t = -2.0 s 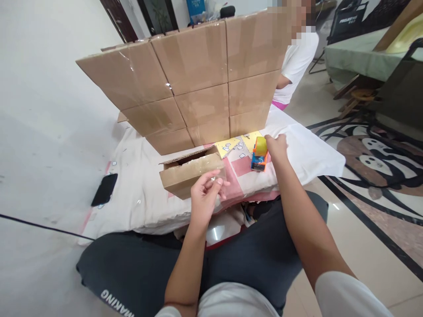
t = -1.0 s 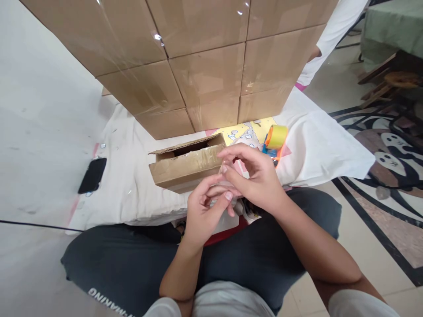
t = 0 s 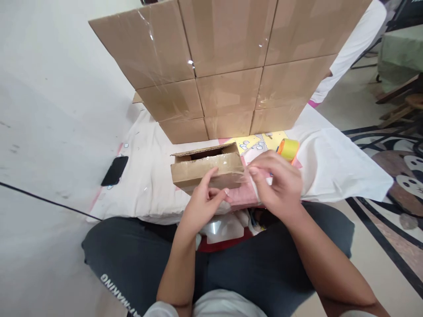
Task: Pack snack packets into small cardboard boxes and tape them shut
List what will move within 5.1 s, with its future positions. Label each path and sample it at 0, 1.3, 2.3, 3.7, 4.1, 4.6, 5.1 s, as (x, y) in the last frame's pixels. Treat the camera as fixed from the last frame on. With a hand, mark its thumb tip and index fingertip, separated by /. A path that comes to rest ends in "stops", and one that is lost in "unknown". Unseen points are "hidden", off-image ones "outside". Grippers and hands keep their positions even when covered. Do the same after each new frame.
small cardboard box with glossy tape: (206, 169) (188, 174) (192, 169) stops
strip of clear tape: (237, 177) (182, 162) (184, 178) (181, 175) (181, 175) (178, 176) (179, 180)
left hand: (227, 190)/(220, 170) (190, 182)/(190, 163) (178, 180)/(178, 187) (185, 184)/(180, 193) (179, 184)/(179, 192) (178, 187)/(175, 194) (172, 184)/(177, 194)
right hand: (252, 170)/(249, 175) (182, 167)/(190, 160) (187, 172)/(186, 174) (179, 172)/(190, 177) (180, 170)/(189, 177) (178, 174)/(190, 182) (182, 177)/(192, 185)

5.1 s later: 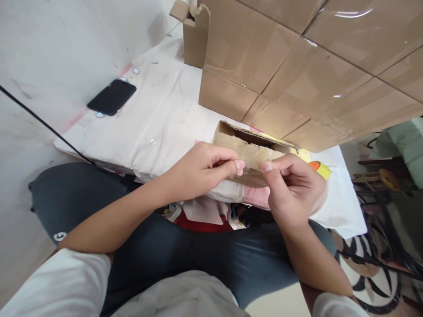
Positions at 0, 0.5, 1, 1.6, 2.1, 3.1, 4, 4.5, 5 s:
strip of clear tape: (253, 165) (260, 169) (252, 169) (255, 158) (244, 172) (255, 179) (256, 171) (277, 155) (263, 139)
left hand: (243, 165)/(236, 178) (256, 174)/(247, 178) (246, 168)/(238, 179) (234, 171)/(232, 150) (233, 174)/(244, 169) (251, 186)/(249, 182) (246, 186)/(253, 171) (237, 175)/(243, 163) (229, 158)/(235, 151)
right hand: (264, 163)/(267, 178) (269, 166)/(272, 179) (262, 169)/(264, 181) (265, 163)/(270, 171) (250, 167)/(258, 175) (248, 178)/(263, 185) (245, 178)/(260, 179) (263, 164)/(289, 162) (252, 152)/(272, 138)

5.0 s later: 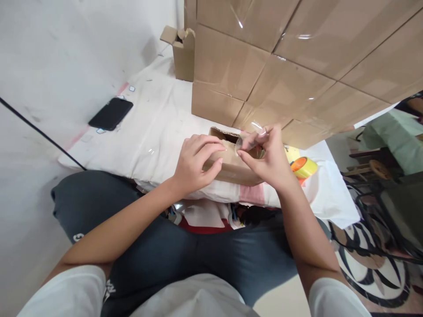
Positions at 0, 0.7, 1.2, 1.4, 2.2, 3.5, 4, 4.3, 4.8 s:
strip of clear tape: (247, 140) (242, 135) (239, 151) (239, 154) (255, 127) (238, 144) stops
left hand: (220, 159)/(224, 152) (225, 156)/(229, 151) (224, 162)/(226, 169) (225, 168)/(228, 176) (226, 162)/(229, 151) (221, 157)/(229, 158) (222, 157)/(229, 158) (222, 158)/(230, 159) (224, 162)/(231, 166)
right hand: (239, 152)/(254, 139) (237, 151)/(251, 137) (235, 166)/(248, 142) (237, 168)/(248, 145) (247, 140)/(258, 123) (238, 151)/(241, 140) (237, 147)/(243, 134) (244, 144)/(245, 139) (246, 139)/(246, 137)

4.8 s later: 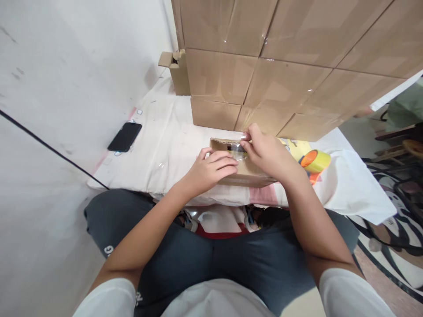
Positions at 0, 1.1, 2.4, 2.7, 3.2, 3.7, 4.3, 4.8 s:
small cardboard box with glossy tape: (241, 163) (240, 162) (229, 169) (226, 164) (295, 150) (353, 138) stops
small cardboard box with torn flaps: (179, 74) (179, 74) (179, 74) (179, 74) (179, 74) (179, 74) (179, 74) (158, 53)
left hand: (227, 167)/(235, 170) (229, 172)/(239, 174) (208, 151)/(213, 147) (206, 142)/(208, 145) (237, 178)/(240, 168) (243, 183)/(243, 179) (186, 110)/(186, 116) (178, 114)/(179, 121)
right hand: (245, 143)/(245, 140) (239, 139)/(240, 144) (274, 186)/(271, 167) (243, 208)/(266, 165) unknown

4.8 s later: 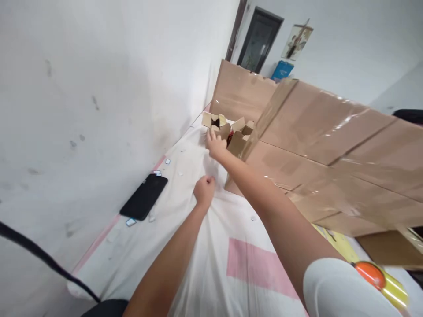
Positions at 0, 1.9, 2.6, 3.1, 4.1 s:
small cardboard box with torn flaps: (217, 129) (251, 219) (294, 262) (309, 237) (280, 253)
red snack packet: (229, 139) hidden (297, 259) (313, 243) hidden
small open cardboard box: (241, 137) hidden hidden hidden (229, 142)
right hand: (208, 144)/(210, 130) (286, 237)/(291, 230) (345, 304)/(343, 302) (372, 294)/(365, 287) (215, 148)/(217, 148)

